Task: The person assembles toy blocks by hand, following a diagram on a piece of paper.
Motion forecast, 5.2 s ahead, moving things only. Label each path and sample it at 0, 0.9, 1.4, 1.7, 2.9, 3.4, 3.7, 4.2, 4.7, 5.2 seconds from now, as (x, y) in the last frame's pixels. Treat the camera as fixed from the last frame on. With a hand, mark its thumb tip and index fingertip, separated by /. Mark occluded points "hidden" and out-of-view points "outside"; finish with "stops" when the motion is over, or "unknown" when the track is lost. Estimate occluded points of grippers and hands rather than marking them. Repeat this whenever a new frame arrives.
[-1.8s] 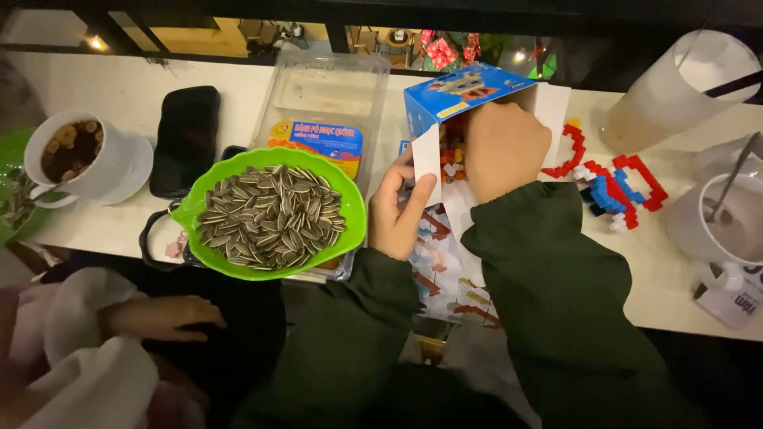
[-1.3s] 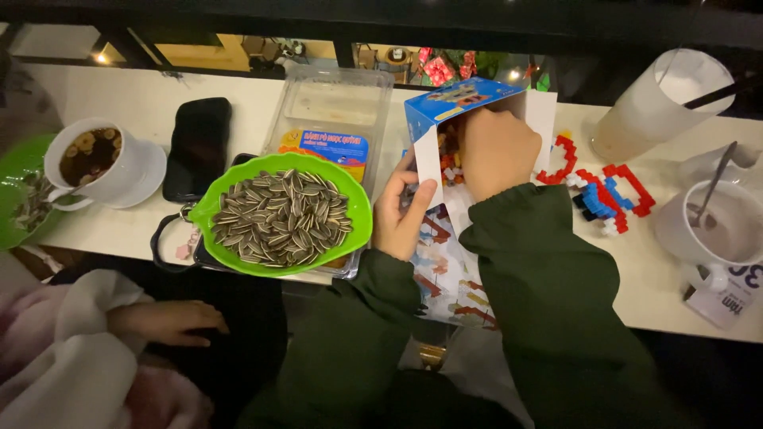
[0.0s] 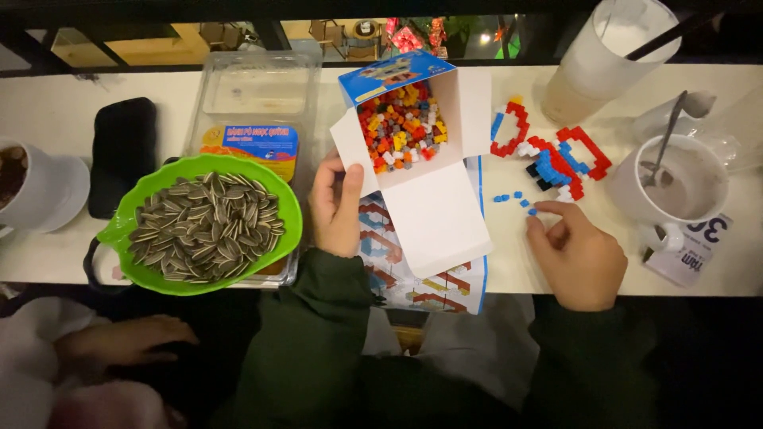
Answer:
left hand: (356, 169)/(356, 169) (356, 172)/(356, 171) (357, 172)/(356, 175) (362, 172)/(360, 174) (367, 180)/(363, 186) (371, 179)/(365, 184) (367, 178)/(363, 184) (365, 175)/(362, 182) (362, 176)/(359, 183) (361, 169)/(362, 179)
right hand: (537, 222)/(540, 212) (537, 232)/(532, 199) (500, 214)/(500, 181) (419, 139)/(430, 130) (559, 218)/(561, 217) (545, 225)/(544, 214) (564, 215)/(559, 203) (427, 124)/(429, 131) (446, 115)/(448, 131) (427, 97)/(421, 118)

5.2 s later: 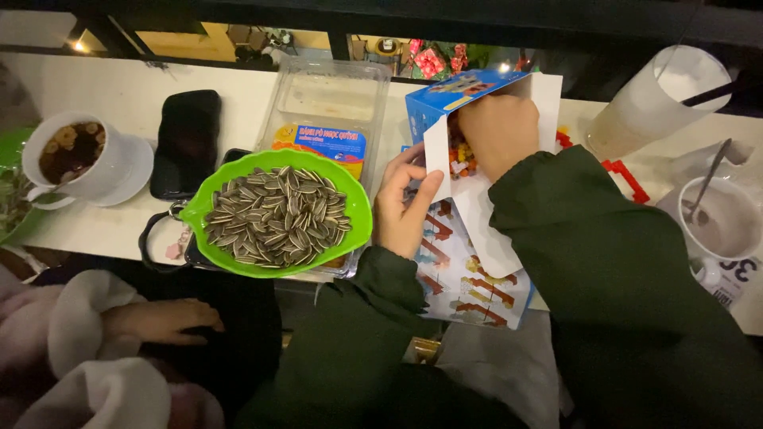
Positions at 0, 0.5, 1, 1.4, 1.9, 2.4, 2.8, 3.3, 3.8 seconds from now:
blue and white cardboard box of blocks: (470, 125) (470, 130) (459, 111) (453, 120) stops
small blue block: hidden (492, 138) (490, 189) (488, 228) (486, 274) (442, 220) (446, 229) stops
small blue block: (542, 220) (542, 220) (542, 220) (542, 220) (542, 220) (542, 220) (543, 219) (469, 220) hidden
left hand: (436, 174)/(432, 184) (429, 157)/(429, 174) (427, 139)/(425, 148) (490, 137)/(466, 147) (490, 286)/(497, 261) (439, 226)/(445, 212) (446, 237)/(447, 226) (453, 240)/(455, 222) (443, 237)/(451, 225)
right hand: (489, 116)/(481, 135) (501, 146)/(494, 131) (507, 277)/(502, 272) (493, 249)/(491, 244) (494, 276)/(485, 278) (556, 235)/(557, 211) (548, 223)/(544, 212) (468, 223)/(471, 216) (459, 218)/(443, 209)

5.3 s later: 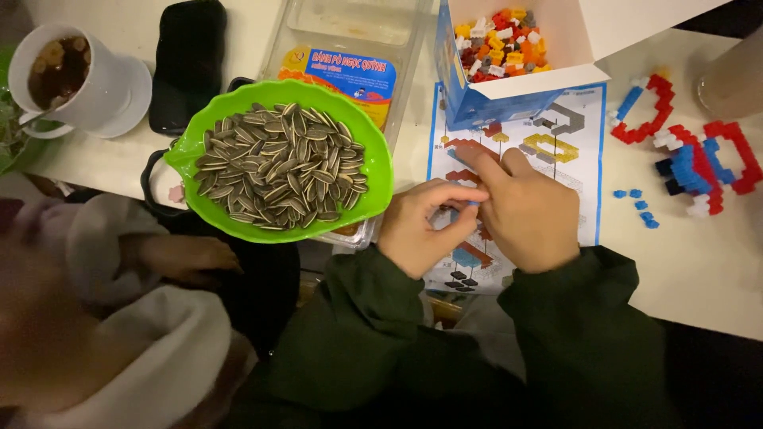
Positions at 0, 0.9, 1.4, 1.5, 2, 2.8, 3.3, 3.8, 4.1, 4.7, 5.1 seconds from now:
small blue block: (475, 203) (494, 185) (500, 179) (499, 177) (506, 184) (507, 186) (506, 185) (503, 185) (504, 186) (503, 183) (517, 177)
small blue block: hidden (500, 182) (504, 179) (503, 177) (512, 183) (511, 184) (509, 182) (509, 186) (510, 185) (510, 183) (519, 177)
left hand: (475, 209)/(485, 196) (494, 194)/(494, 172) (505, 187)/(504, 166) (503, 184)/(501, 164) (503, 195)/(501, 174) (505, 198)/(504, 176) (503, 198)/(504, 175) (503, 196)/(503, 150) (507, 195)/(505, 160) (504, 193)/(499, 158) (523, 191)/(519, 149)
right hand: (491, 199)/(464, 154) (502, 194)/(508, 173) (507, 186)/(511, 166) (506, 186)/(506, 173) (513, 190)/(510, 178) (513, 189)/(508, 177) (509, 190)/(508, 178) (510, 191)/(513, 180) (508, 191)/(509, 180) (516, 188)/(507, 182) (526, 182)/(519, 174)

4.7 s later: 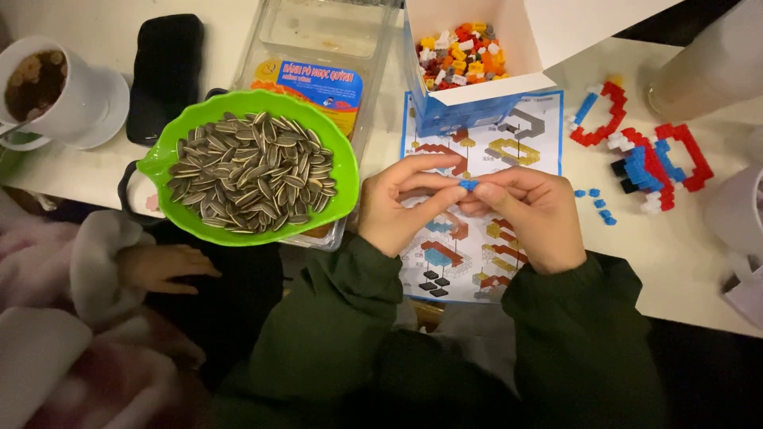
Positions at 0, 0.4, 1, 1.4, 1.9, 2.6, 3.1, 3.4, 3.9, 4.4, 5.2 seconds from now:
small blue block: (465, 185) (478, 179) (510, 184) (512, 187) (444, 180) (453, 174) (454, 173) (455, 173) (457, 176) stops
small blue block: (472, 185) (483, 180) (516, 186) (518, 189) (449, 182) (458, 174) (460, 173) (461, 173) stops
small blue block: (579, 193) (579, 193) (579, 193) (579, 193) (579, 193) (523, 182) (478, 174) (467, 175) stops
left hand: (464, 194)/(458, 161) (483, 192)/(477, 152) (504, 196)/(501, 155) (503, 200)/(502, 163) (438, 188)/(448, 169) (450, 180)/(460, 164) (453, 182)/(449, 145) (460, 182)/(455, 147) (459, 188)/(458, 152) stops
right hand: (478, 189)/(470, 184) (487, 183)/(482, 176) (522, 194)/(523, 183) (526, 201)/(530, 182) (596, 226)/(602, 211) (591, 201)/(591, 189) (486, 178)/(480, 167) (476, 178)/(474, 170) stops

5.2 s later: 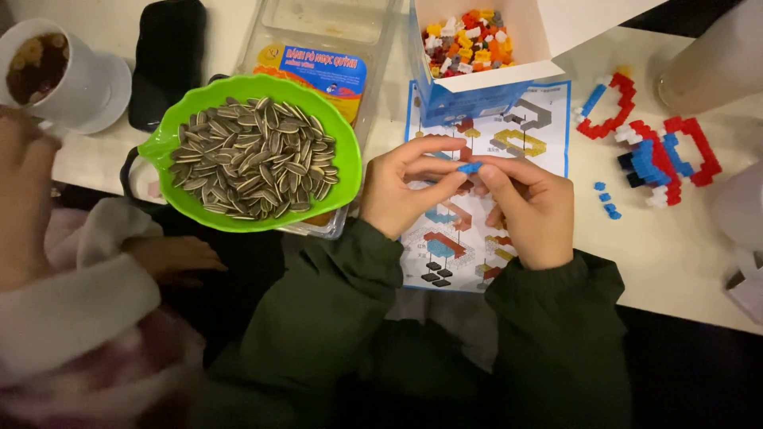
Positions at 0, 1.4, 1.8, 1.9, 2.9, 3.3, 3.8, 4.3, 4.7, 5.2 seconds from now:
small blue block: (463, 169) (461, 171) (460, 170) (459, 172) (450, 171) (447, 161) (442, 162) (444, 169) (445, 167) (464, 147)
small blue block: (469, 168) (467, 170) (466, 170) (466, 172) (457, 171) (454, 161) (449, 163) (451, 169) (452, 167) (471, 148)
small blue block: (476, 167) (475, 169) (472, 168) (472, 170) (465, 173) (462, 162) (456, 165) (458, 169) (459, 167) (477, 149)
small blue block: (600, 186) (600, 186) (600, 186) (600, 186) (600, 186) (601, 184) (489, 187) (464, 172) (466, 171) (483, 153)
left hand: (465, 180)/(466, 144) (463, 179)/(465, 148) (463, 181)/(465, 147) (465, 182)/(467, 147) (462, 176)/(458, 146) (456, 170)/(456, 147) (451, 167)/(453, 152) (453, 174)/(454, 141) (456, 174)/(457, 144) (470, 150)/(478, 122)
right hand: (486, 167)/(478, 160) (484, 171)/(480, 165) (480, 173)/(478, 167) (478, 173)/(478, 165) (492, 191)/(500, 169) (608, 182)/(620, 181) (490, 196)/(495, 184) (470, 179)/(468, 171) (470, 180)/(470, 172) (491, 161)/(488, 152)

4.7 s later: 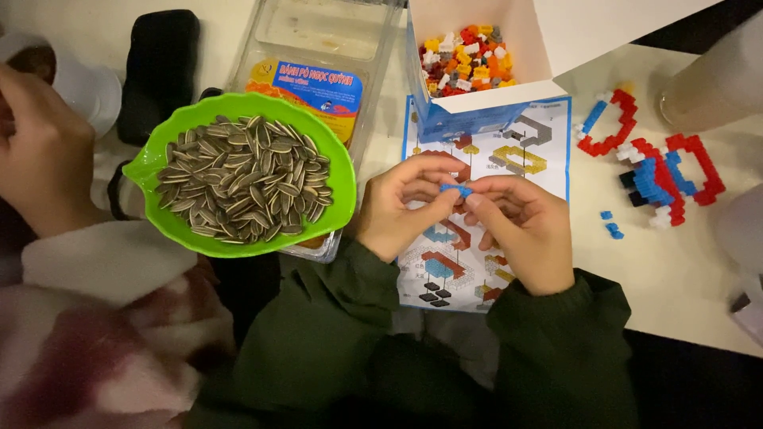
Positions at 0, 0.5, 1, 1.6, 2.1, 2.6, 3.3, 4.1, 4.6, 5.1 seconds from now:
small blue block: (445, 187) (464, 167) (457, 172) (456, 177) (455, 177) (455, 177) (456, 178) (457, 179) (455, 182) (458, 186)
small blue block: (452, 187) (472, 169) (464, 172) (463, 178) (462, 178) (462, 177) (463, 180) (464, 180) (462, 183) (465, 187)
small blue block: (459, 188) (478, 170) (471, 174) (470, 179) (469, 179) (469, 179) (470, 181) (471, 182) (469, 185) (472, 190)
small blue block: (466, 192) (484, 174) (478, 178) (476, 182) (476, 182) (475, 183) (476, 185) (477, 186) (476, 188) (478, 195)
left hand: (457, 195)/(458, 164) (471, 171)/(479, 143) (468, 180)/(471, 150) (466, 187)/(473, 156) (467, 185)/(474, 156) (468, 185)/(475, 156) (467, 187)/(473, 161) (468, 186)/(472, 164) (465, 190)/(467, 174) (467, 196)/(462, 177)
right hand: (471, 200)/(470, 192) (492, 182)/(489, 172) (486, 186)/(482, 176) (484, 190)/(481, 181) (482, 191)/(481, 182) (481, 191)/(481, 183) (483, 193)/(480, 186) (483, 192)/(480, 186) (481, 194)/(480, 190) (484, 201)/(481, 197)

